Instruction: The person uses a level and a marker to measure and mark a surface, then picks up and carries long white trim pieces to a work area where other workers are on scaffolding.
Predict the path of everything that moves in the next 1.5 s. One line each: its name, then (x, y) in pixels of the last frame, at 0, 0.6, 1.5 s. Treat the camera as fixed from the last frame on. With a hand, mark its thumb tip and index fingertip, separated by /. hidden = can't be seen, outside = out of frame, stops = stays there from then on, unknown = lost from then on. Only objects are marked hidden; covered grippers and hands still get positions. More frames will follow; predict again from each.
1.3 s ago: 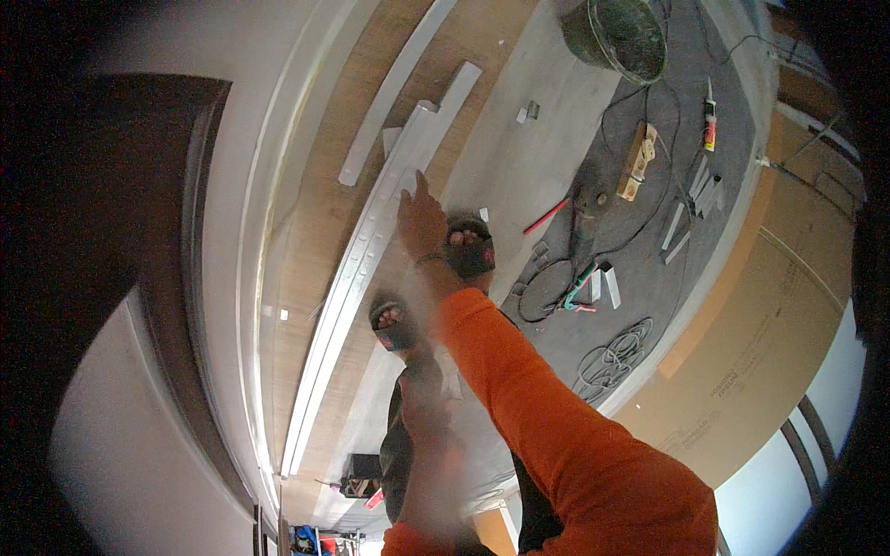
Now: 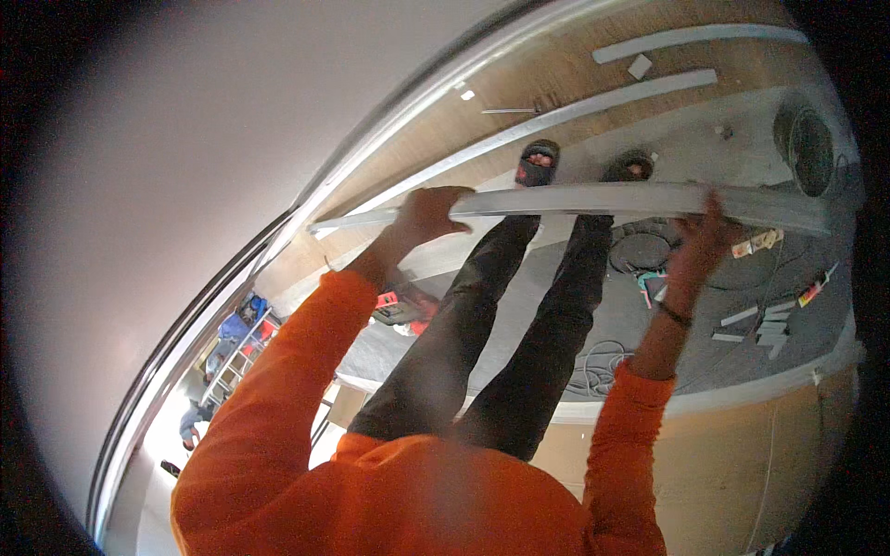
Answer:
long silver-white trim piece: (584, 199) (810, 381) hidden
left hand: (476, 228)/(476, 187) (684, 417)/(708, 342) unknown
right hand: (688, 205)/(716, 196) (551, 318)/(591, 275) (760, 415)/(764, 369)

